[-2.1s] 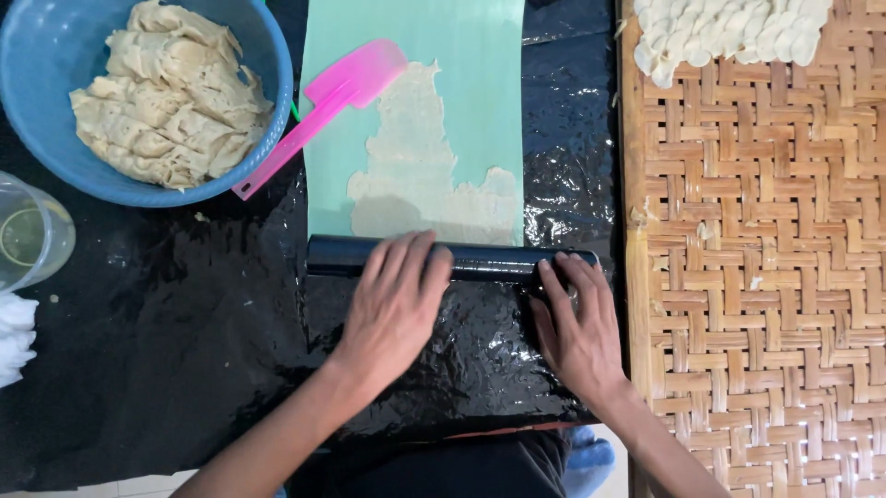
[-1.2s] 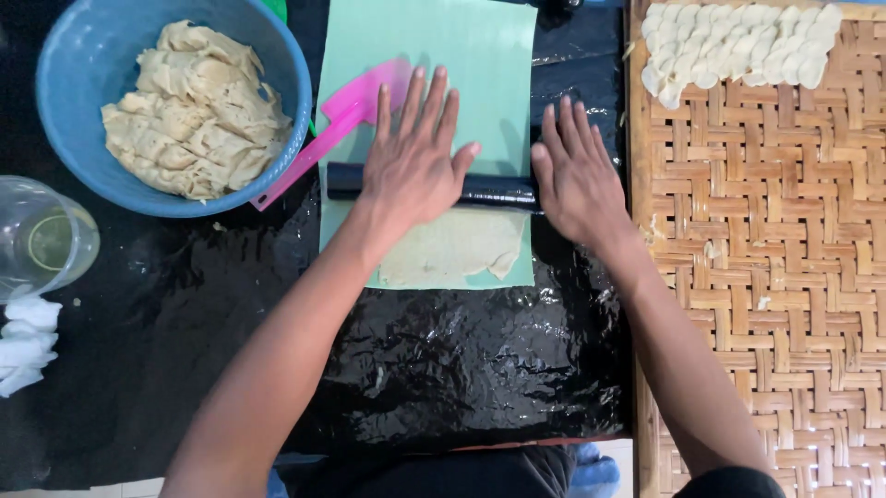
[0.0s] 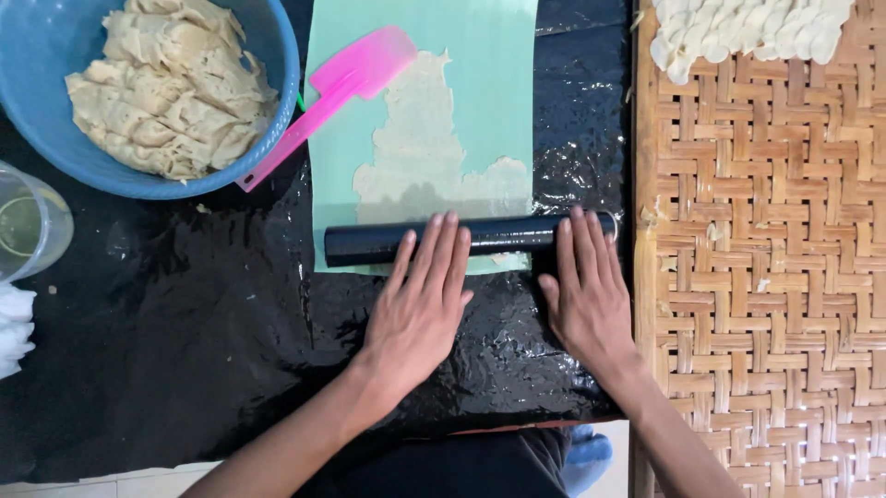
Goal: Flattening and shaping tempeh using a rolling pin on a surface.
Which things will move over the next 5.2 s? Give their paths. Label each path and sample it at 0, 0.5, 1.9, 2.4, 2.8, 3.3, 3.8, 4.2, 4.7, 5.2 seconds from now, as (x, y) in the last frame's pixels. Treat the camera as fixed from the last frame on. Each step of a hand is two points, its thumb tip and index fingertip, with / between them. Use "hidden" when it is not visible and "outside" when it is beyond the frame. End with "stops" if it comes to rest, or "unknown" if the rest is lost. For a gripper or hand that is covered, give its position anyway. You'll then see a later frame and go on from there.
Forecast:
black rolling pin: (469, 237) (475, 228) (494, 332) (477, 230) (483, 265) (489, 326) (488, 343) stops
left hand: (472, 296)/(458, 231) (448, 248)/(455, 203) (470, 363)/(460, 328) (461, 261)/(443, 193) (461, 324)/(441, 253) (452, 355)/(432, 306) (443, 366)/(435, 326) stops
right hand: (542, 273)/(568, 221) (567, 211)/(573, 178) (571, 309)/(584, 295) (549, 224)/(565, 175) (553, 291)/(571, 238) (577, 344)/(574, 320) (522, 302)/(519, 282) (514, 291)/(526, 284) (496, 281)/(497, 265) (490, 267)/(509, 254)

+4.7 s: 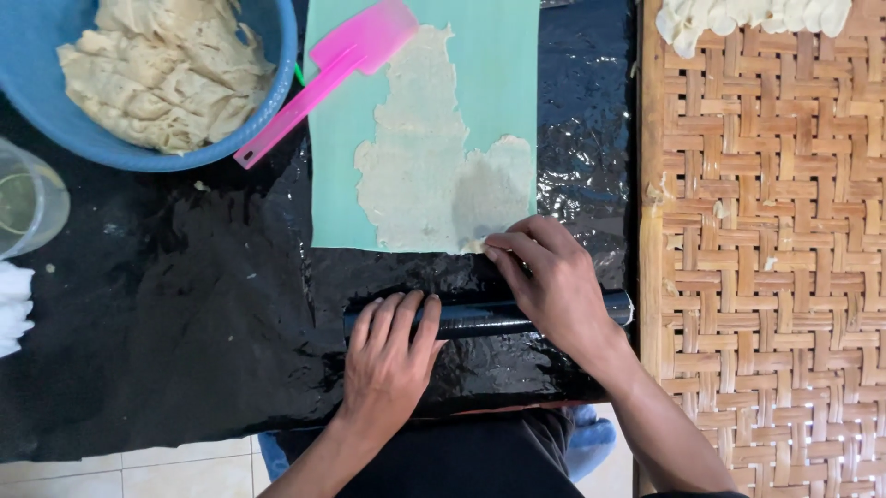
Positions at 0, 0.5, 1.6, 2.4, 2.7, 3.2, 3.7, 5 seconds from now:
black rolling pin: (487, 320) (487, 317) (469, 281) (464, 286) (465, 279) (461, 238) (460, 228) (456, 224)
left hand: (440, 340)/(433, 298) (440, 340)/(432, 296) (420, 305)/(420, 257) (417, 309)/(409, 261) (421, 304)/(413, 255) (420, 265)/(411, 213) (437, 241)/(404, 165) (434, 234)/(404, 170)
right hand: (494, 255)/(494, 239) (488, 242)/(508, 229) (501, 227)/(503, 226) (492, 235)/(488, 224) (514, 238)/(489, 201) (520, 212)/(527, 178) (524, 202)/(547, 146) (523, 213)/(538, 157)

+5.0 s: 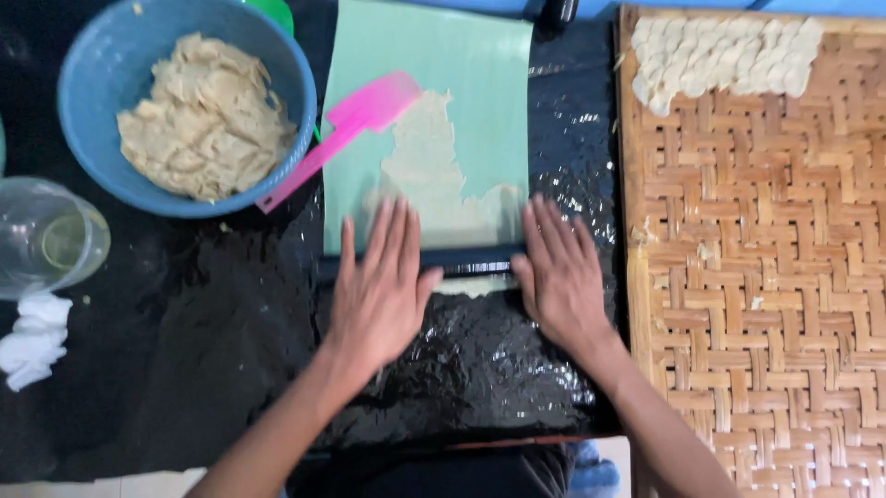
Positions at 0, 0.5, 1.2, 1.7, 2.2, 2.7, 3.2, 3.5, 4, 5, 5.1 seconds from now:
black rolling pin: (457, 263) (455, 279) (463, 323) (463, 323) (461, 324) (460, 322) (462, 324) (461, 323) (463, 322) stops
pink spatula: (345, 134) (345, 134) (357, 135) (338, 112) (392, 126) (372, 131) (320, 176) (291, 208) (322, 172) (408, 225) (425, 251)
left hand: (437, 272)/(410, 214) (436, 311)/(415, 249) (342, 157)/(344, 110) (339, 124)/(339, 115) (393, 133)/(405, 118) (376, 141)/(386, 125) (329, 183)/(332, 161) (292, 218)/(287, 202) (327, 173)/(322, 170) (408, 201)/(406, 230) (430, 229)/(419, 264)
right hand: (518, 253)/(532, 203) (515, 298)/(533, 246) (515, 321)/(521, 276) (518, 320)/(521, 274) (517, 321)/(520, 275) (519, 320)/(520, 275) (518, 318)/(520, 274) (517, 317)/(519, 273) (520, 320)/(521, 274) (514, 321)/(523, 271) (513, 326)/(531, 275)

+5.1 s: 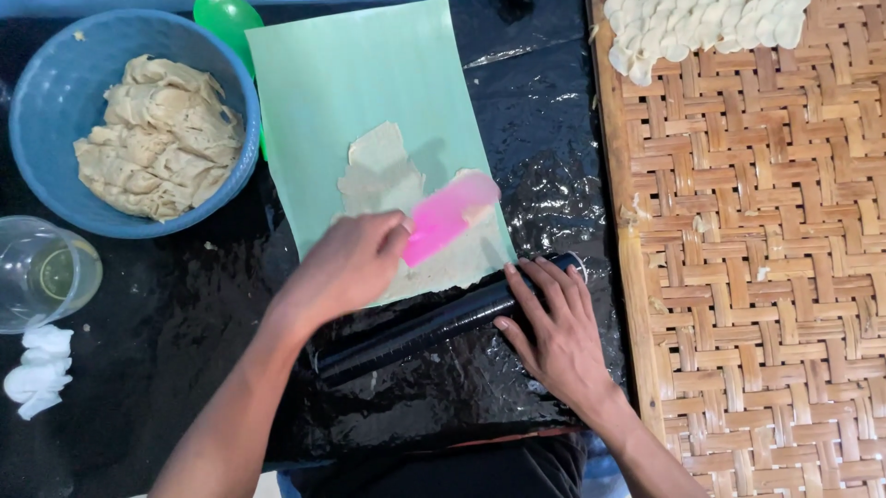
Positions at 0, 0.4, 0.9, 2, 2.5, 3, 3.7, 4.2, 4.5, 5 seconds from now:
black rolling pin: (451, 320) (449, 324) (451, 323) (437, 247) (427, 207) (428, 200) (426, 219) (444, 259) (425, 216) (425, 239)
pink spatula: (395, 252) (419, 266) (406, 218) (321, 171) stops
left hand: (402, 228)/(397, 264) (435, 255)/(435, 267) (406, 226)/(416, 202) (428, 272)/(413, 227) (422, 170)/(386, 119) (428, 163)/(387, 115) (447, 233)/(425, 195) (487, 314)/(457, 250) (454, 223)/(423, 169) (461, 258)/(430, 195)
right hand: (498, 319)/(510, 266) (498, 323)/(528, 279) (498, 322)/(528, 276) (509, 252)/(510, 198) (494, 152)/(511, 104) (497, 144)/(519, 98) (488, 137)/(501, 107) (523, 242)/(543, 187) (514, 181)/(520, 143) (506, 175)/(513, 136)

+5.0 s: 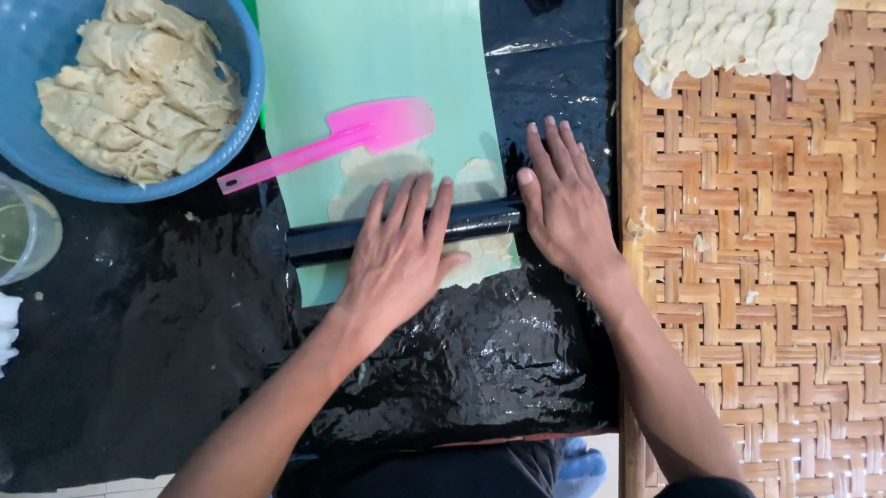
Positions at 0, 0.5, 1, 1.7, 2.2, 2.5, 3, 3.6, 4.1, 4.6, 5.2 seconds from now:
black rolling pin: (429, 227) (443, 271) (449, 288) (441, 265) (474, 321) (479, 326) (485, 338) (480, 348) stops
pink spatula: (332, 144) (332, 144) (332, 144) (332, 144) (332, 144) (332, 144) (332, 144) (332, 152) (392, 308) (358, 354) (409, 315)
left hand: (467, 252)/(441, 182) (446, 342)/(456, 282) (411, 304)/(434, 267) (455, 322)/(435, 255) (430, 368)/(439, 323) (427, 371)/(443, 328) (340, 197)/(330, 166) (314, 179)/(306, 165) (387, 320)/(384, 296) (347, 365)/(352, 332) (405, 325)/(405, 300)
right hand: (524, 170)/(533, 129) (536, 294)/(563, 238) (553, 293)/(560, 268) (526, 245)/(548, 189) (576, 312)/(582, 280) (573, 296)/(577, 273) (531, 305)/(533, 279) (526, 229)/(522, 212) (543, 250)/(539, 207) (531, 261)/(532, 252) (518, 284)/(519, 269)

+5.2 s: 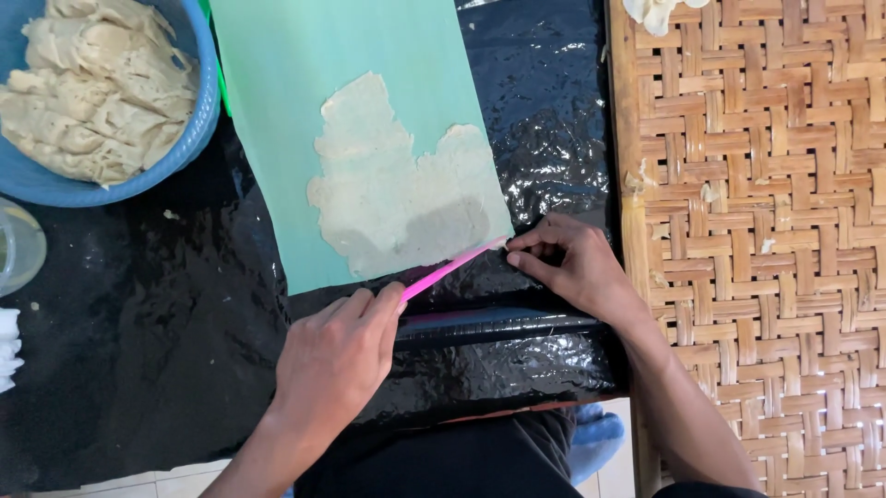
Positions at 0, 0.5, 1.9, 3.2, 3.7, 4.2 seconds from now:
black rolling pin: (478, 325) (478, 325) (478, 325) (478, 325) (478, 325) (483, 348)
pink spatula: (396, 300) (417, 283) (291, 285) (290, 314) (255, 312) (265, 310)
left hand: (395, 310)/(394, 285) (407, 299)/(410, 275) (284, 311)/(288, 310) (281, 348)/(272, 315) (248, 346)/(233, 307) (257, 351)/(257, 305)
right hand: (513, 258)/(513, 243) (515, 252)/(519, 243) (522, 249)/(524, 232) (362, 271)/(357, 260) (359, 267)/(355, 255) (414, 366)/(414, 298)

